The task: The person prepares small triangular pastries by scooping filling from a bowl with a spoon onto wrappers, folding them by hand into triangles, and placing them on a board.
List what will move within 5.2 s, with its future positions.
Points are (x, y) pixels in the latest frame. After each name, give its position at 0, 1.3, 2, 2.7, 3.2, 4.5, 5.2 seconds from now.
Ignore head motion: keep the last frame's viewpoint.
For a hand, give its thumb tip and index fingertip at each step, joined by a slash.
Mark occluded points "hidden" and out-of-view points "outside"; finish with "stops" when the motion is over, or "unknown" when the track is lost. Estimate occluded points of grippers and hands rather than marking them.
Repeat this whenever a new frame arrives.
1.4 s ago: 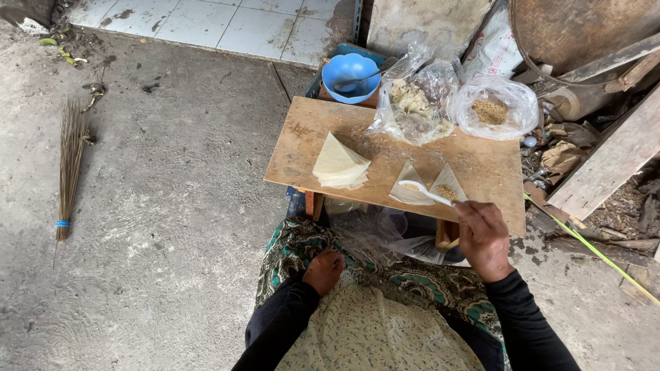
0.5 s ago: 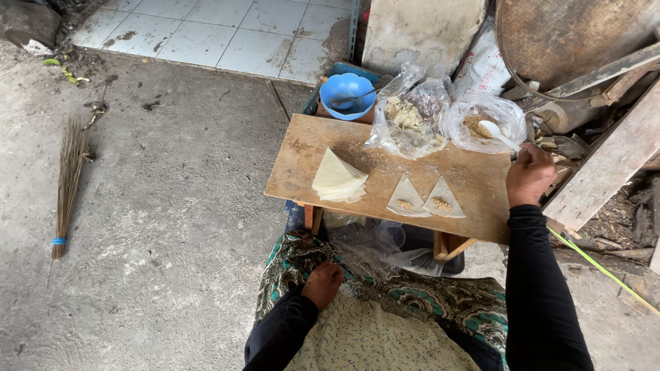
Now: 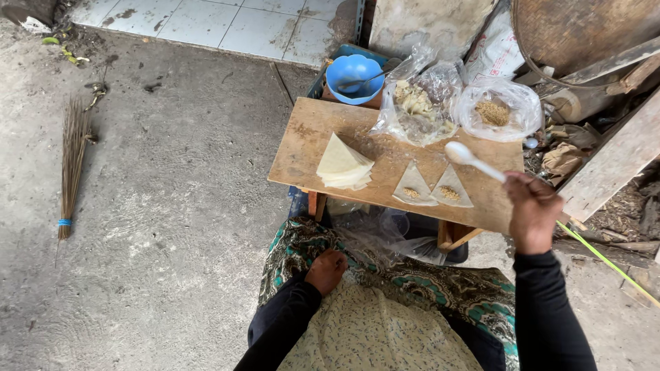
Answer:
white plastic spoon: (476, 163) (494, 137) stops
left hand: (344, 261)/(342, 266) (393, 209)/(385, 193) (434, 193)/(426, 192) (432, 193)/(432, 189) (435, 191)/(440, 174) (433, 204)/(437, 197) (444, 193)/(437, 194)
right hand: (516, 181)/(509, 179) (482, 174)/(484, 166) (466, 209)/(470, 204) (471, 203)/(467, 197) (464, 207)/(459, 197) (462, 197)/(460, 191) (456, 192)/(457, 188)

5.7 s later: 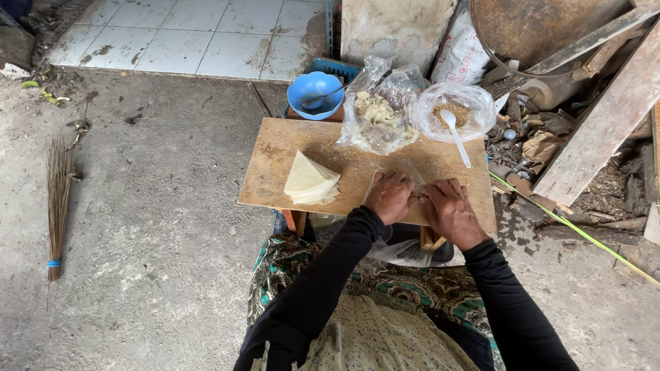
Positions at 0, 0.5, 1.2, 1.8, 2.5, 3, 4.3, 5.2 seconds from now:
pastry wrapper with filling: (418, 190) (420, 188) (421, 183) (417, 177) (426, 164) (440, 178) stops
pastry wrapper with filling: (371, 188) (371, 188) (371, 188) (371, 188) (371, 188) (371, 188) (378, 204) (382, 199)
left hand: (411, 199)/(406, 192) (410, 186)/(410, 186) (408, 188)/(409, 180) (408, 186)/(408, 167) (364, 204)/(363, 199) (369, 204)/(363, 205) (369, 205)/(361, 201) (382, 197)/(383, 184)
right hand: (429, 202)/(426, 190) (427, 184)/(427, 183) (423, 191)/(424, 185) (417, 183)/(420, 163) (432, 167)/(431, 161) (412, 206)/(416, 205) (403, 209)/(404, 202) (405, 209)/(400, 200)

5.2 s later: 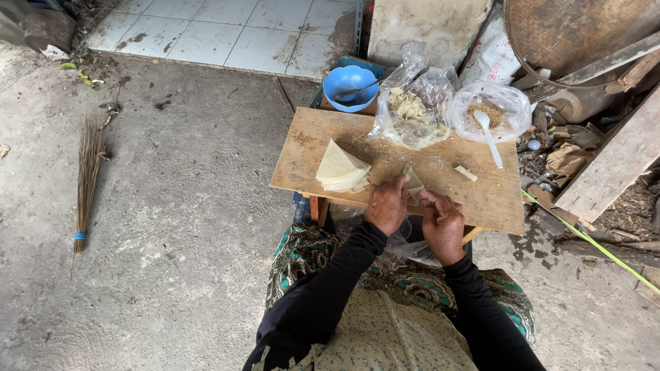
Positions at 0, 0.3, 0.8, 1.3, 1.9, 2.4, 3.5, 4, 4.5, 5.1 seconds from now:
pastry wrapper with filling: (412, 184) (411, 183) (408, 183) (407, 183) (407, 183) (405, 183) (404, 180) (404, 176) (404, 174) (410, 189)
left hand: (405, 191)/(406, 177) (410, 194)/(408, 175) (397, 191)/(397, 183) (403, 189)/(406, 184) (404, 197)/(406, 195) (408, 193)/(406, 191) (398, 197)/(398, 189) (400, 195)/(400, 179) (398, 189)/(400, 174) (405, 188)/(400, 197)
right hand: (428, 203)/(423, 194) (423, 207)/(417, 198) (418, 210)/(416, 201) (419, 209)/(416, 200) (420, 205)/(418, 197) (420, 194)/(417, 187) (420, 200)/(416, 193) (419, 201)/(415, 185) (411, 193)/(411, 172) (410, 199)/(412, 188)

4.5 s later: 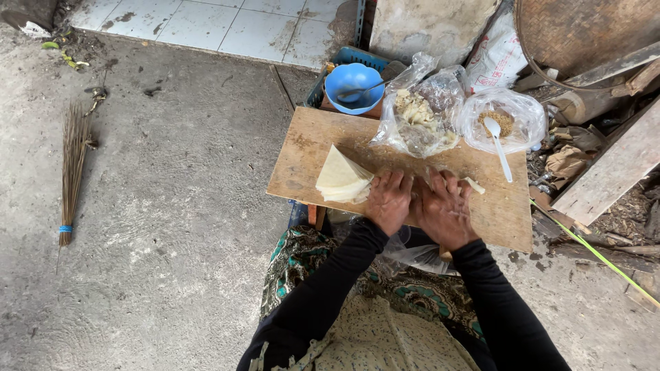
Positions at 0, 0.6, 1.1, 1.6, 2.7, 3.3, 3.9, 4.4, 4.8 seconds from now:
pastry wrapper with filling: (474, 185) (474, 185) (474, 185) (472, 174) (464, 254) (405, 268) (410, 261) hidden hidden
pastry wrapper with filling: (417, 183) (420, 197) (424, 220) (466, 177) (453, 249) (406, 272) (403, 265) hidden hidden
left hand: (404, 193)/(406, 177) (411, 191)/(404, 200) (415, 213)/(407, 228) (360, 267)/(350, 272) (369, 275)/(368, 258) (399, 267)/(400, 259) (398, 269)/(393, 254) (383, 288)/(395, 290) (383, 288)/(384, 285)
right hand: (418, 198)/(419, 176) (417, 205)/(420, 193) (434, 231)/(434, 215) (470, 183)/(478, 173) (471, 253)/(460, 251) (416, 266)/(400, 267) (417, 263)/(403, 257) (416, 257)/(421, 258) (425, 251)/(427, 259)

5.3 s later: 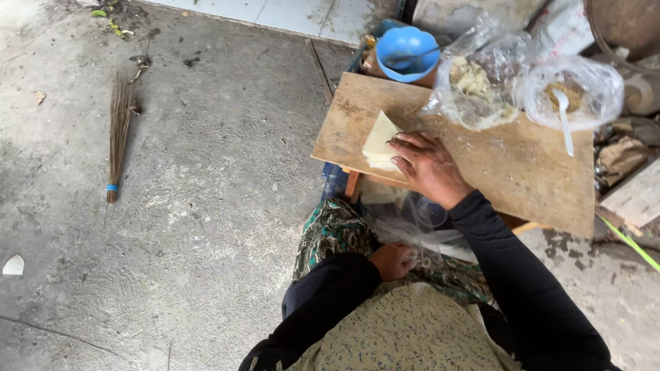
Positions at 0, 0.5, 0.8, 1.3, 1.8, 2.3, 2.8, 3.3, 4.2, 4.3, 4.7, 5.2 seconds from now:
small bunch of triangular wrappers: hidden (400, 119) (433, 139) (420, 229) (422, 237) (410, 245) (411, 228) (408, 236) (394, 238) (397, 236) (421, 239) (407, 240)
left hand: (415, 264)/(415, 254) (404, 250)/(401, 245) (397, 220)/(402, 214) (398, 240)/(395, 229) (398, 235)/(400, 223) (405, 239)/(396, 218) (418, 253)/(397, 212) (423, 258)/(404, 221) (393, 236)/(386, 221) (392, 236)/(390, 223) (407, 246)/(407, 230) (403, 240)/(408, 234)
right hand: (396, 159)/(392, 144) (410, 118)/(409, 114) (452, 142)/(448, 137) (451, 232)/(443, 230) (439, 236)/(433, 225) (426, 268)/(424, 252) (423, 260)/(418, 243) (431, 247)/(422, 236) (411, 237)/(416, 224) (404, 256)/(414, 238) (425, 250)/(419, 237) (427, 245)/(421, 238)

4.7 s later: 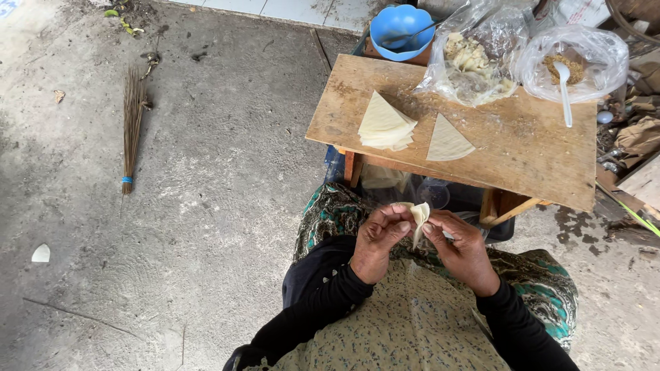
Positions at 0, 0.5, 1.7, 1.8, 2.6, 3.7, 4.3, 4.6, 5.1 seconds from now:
small bunch of triangular wrappers: (419, 220) (406, 222) (419, 225) (422, 224) (412, 230) (427, 231) (421, 238) stops
triangular pastry wrapper: hidden (421, 218) (491, 148) stops
triangular pastry wrapper: hidden hidden hidden hidden (500, 189) (540, 156) stops
left hand: (404, 226)/(405, 211) (402, 221)/(406, 216) (406, 226)/(416, 220) (406, 225)/(416, 222) (400, 221)/(400, 213) (409, 230)/(419, 222) (416, 235)/(420, 229) stops
right hand: (423, 231)/(417, 217) (427, 227)/(421, 221) (418, 237)/(428, 224) (423, 235)/(430, 221) (520, 197)/(516, 196) (431, 242)/(426, 226) (430, 243)/(424, 235) stops

